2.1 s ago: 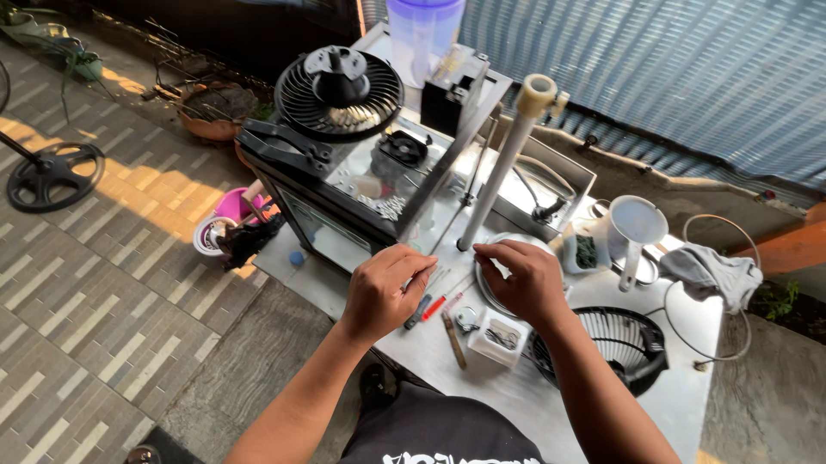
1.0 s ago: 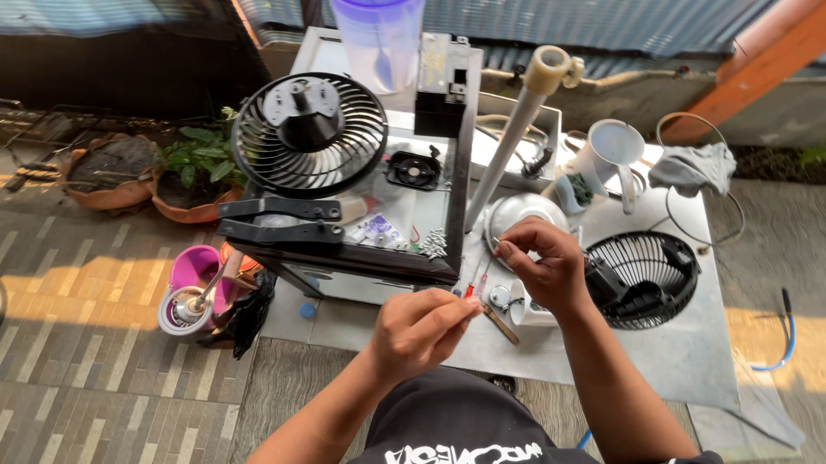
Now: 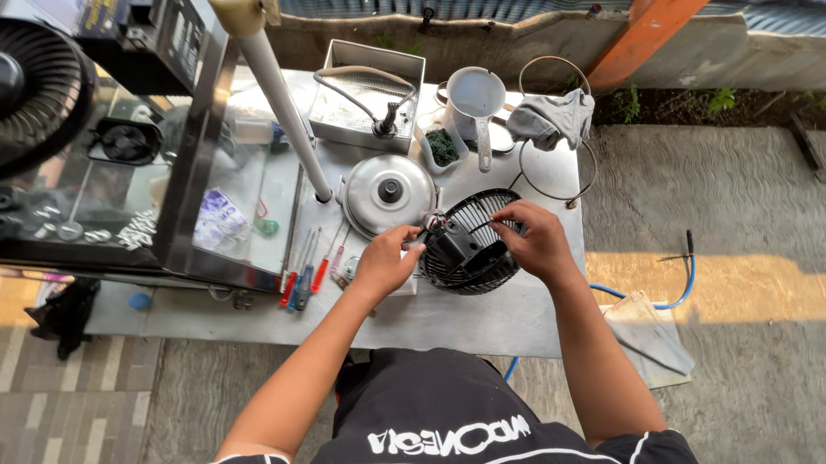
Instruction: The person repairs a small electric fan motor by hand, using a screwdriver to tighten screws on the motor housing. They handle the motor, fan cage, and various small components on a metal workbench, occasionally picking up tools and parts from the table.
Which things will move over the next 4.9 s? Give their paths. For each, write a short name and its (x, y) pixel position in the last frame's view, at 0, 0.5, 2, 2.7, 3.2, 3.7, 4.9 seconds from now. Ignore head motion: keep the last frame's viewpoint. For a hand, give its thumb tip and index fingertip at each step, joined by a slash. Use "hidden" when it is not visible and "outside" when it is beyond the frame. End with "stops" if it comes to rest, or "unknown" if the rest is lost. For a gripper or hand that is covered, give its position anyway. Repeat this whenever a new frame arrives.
small metal fan motor: (432, 226) (440, 223) (502, 247) (498, 258) (487, 258) stops
black fan cage with motor mount: (475, 242) (476, 249) (504, 277) stops
left hand: (421, 248)/(416, 233) (440, 230)/(431, 212) (490, 256)/(503, 234) (492, 271)/(490, 244) (468, 247)/(475, 251) (469, 248)/(472, 249) (495, 273)/(487, 251)
right hand: (494, 225)/(496, 218) (502, 243)/(500, 236) (503, 238)/(499, 236) (507, 254)/(505, 251) (500, 261)/(500, 258) (498, 268)/(499, 263) (500, 253)/(496, 248)

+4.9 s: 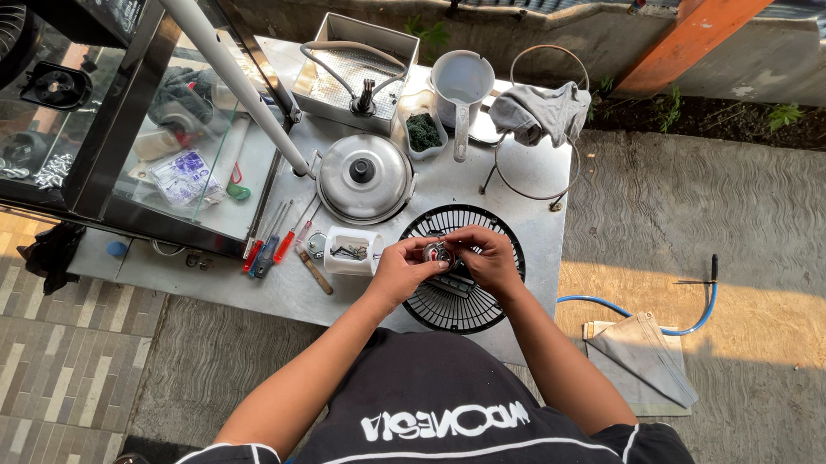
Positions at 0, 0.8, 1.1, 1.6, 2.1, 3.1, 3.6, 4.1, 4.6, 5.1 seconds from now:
small metal fan motor: (438, 254) (433, 255) (432, 256) (428, 257) (427, 256) (422, 250) (423, 239) (415, 239) (413, 244) (429, 253)
black fan cage with motor mount: (461, 268) (455, 264) (452, 264) (456, 263) (455, 264) (453, 263) (448, 258) (439, 257) (434, 263) (446, 266)
large screwdriver with dark blue handle: (268, 250) (268, 250) (268, 250) (268, 250) (268, 250) (268, 250) (268, 250) (268, 250) (274, 241) (346, 244)
left hand: (443, 265)/(442, 243) (440, 269)/(431, 238) (438, 269)/(429, 239) (434, 268)/(425, 240) (432, 269)/(423, 242) (423, 263)/(418, 233) (298, 255)/(291, 242) (285, 266)/(278, 256) (281, 261)/(272, 240) (352, 261)/(366, 245)
right hand: (452, 246)/(448, 239) (445, 255)/(449, 249) (448, 255)/(449, 254) (444, 250)/(449, 250) (442, 247)/(446, 252) (435, 253)/(432, 234) (431, 238)/(428, 225) (422, 237)/(421, 224) (418, 243)/(421, 229) (439, 254)/(439, 240)

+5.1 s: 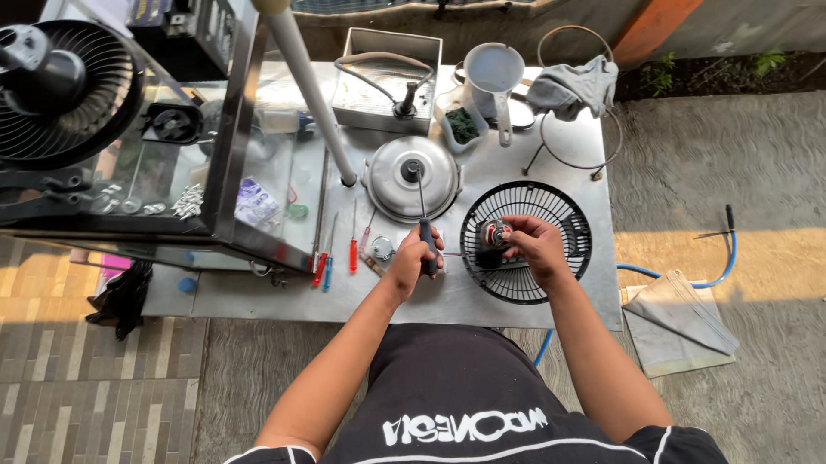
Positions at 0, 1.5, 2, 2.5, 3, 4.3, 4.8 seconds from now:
small metal fan motor: (496, 235) (538, 238) (509, 221) (492, 213) (486, 209) (481, 198) (479, 198)
black fan cage with motor mount: (525, 241) (553, 231) (549, 228) (537, 225) stops
large screwdriver with dark blue handle: (426, 235) (552, 196) (583, 204) (568, 229) (563, 225) (543, 222) (541, 218)
left hand: (429, 251)/(438, 235) (540, 247)/(522, 226) (515, 231)/(504, 206) (500, 221)/(491, 195) (495, 220)/(485, 195) (487, 209)/(482, 183) (486, 207)/(480, 182)
right hand: (507, 233)/(503, 221) (559, 187)/(549, 186) (578, 218)/(574, 197) (568, 242)/(566, 224) (561, 239)/(556, 220) (546, 247)/(544, 208) (545, 224)/(543, 218)

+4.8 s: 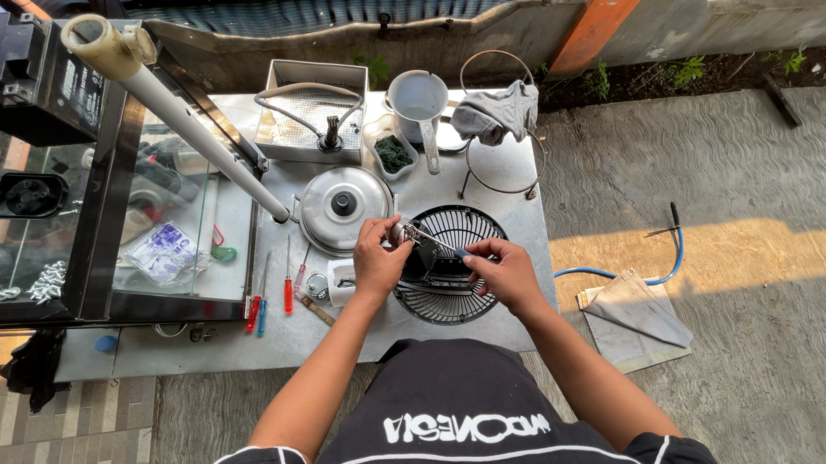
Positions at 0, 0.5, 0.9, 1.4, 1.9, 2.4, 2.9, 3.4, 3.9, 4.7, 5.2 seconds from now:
right hand: (467, 258)/(466, 250) (472, 276)/(465, 241) (462, 268)/(461, 256) (461, 272)/(459, 248) (465, 266)/(459, 249) (464, 271)/(462, 259) (462, 265)/(457, 248) (472, 254)/(459, 250) (471, 258)/(463, 245) (462, 277)/(465, 252) (465, 258)/(463, 245)

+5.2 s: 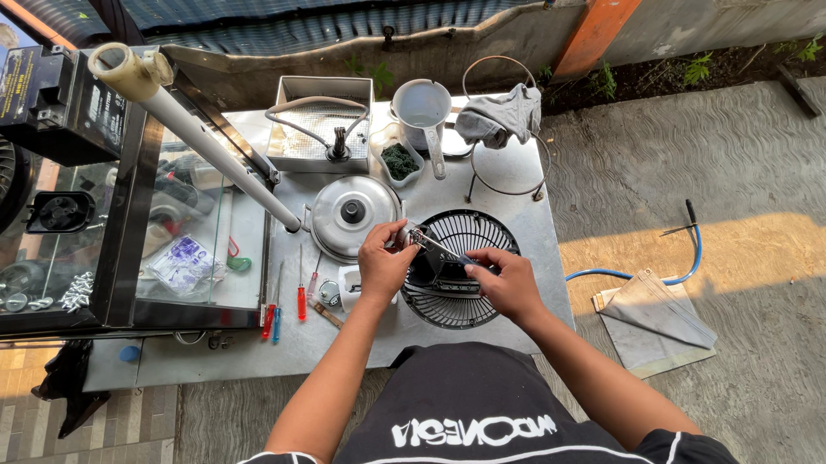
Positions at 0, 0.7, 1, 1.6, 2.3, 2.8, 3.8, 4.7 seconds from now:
right hand: (472, 264)/(469, 251) (478, 266)/(471, 250) (477, 267)/(464, 252) (477, 262)/(463, 259) (467, 256)/(459, 240) (471, 273)/(461, 251) (467, 282)/(461, 256) (467, 263)/(456, 276)

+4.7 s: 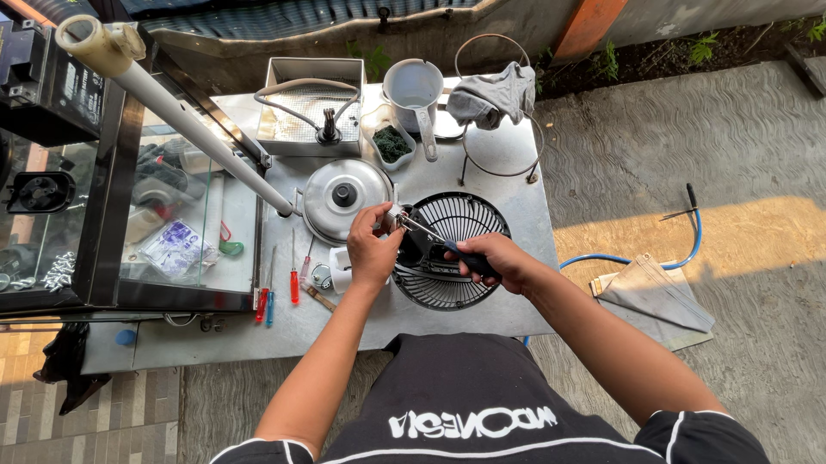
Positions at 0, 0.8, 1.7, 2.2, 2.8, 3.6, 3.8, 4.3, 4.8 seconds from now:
large screwdriver with dark blue handle: (457, 250) (459, 244) (458, 242) (465, 247) (461, 241) (454, 236) (458, 241) (460, 251) (451, 234)
left hand: (401, 229)/(391, 205) (402, 228)/(389, 212) (401, 228)/(385, 221) (404, 229)/(394, 227) (405, 228)/(388, 222) (406, 226)/(386, 218) (406, 226)/(387, 219) (407, 228)/(390, 219) (406, 227)/(393, 202)
right hand: (462, 243)/(451, 256) (462, 246)/(454, 251) (461, 251)/(458, 237) (463, 261)/(469, 245) (464, 251)/(463, 239) (463, 246)/(457, 231) (460, 250)/(460, 236) (458, 250)/(451, 250) (463, 247)/(447, 229)

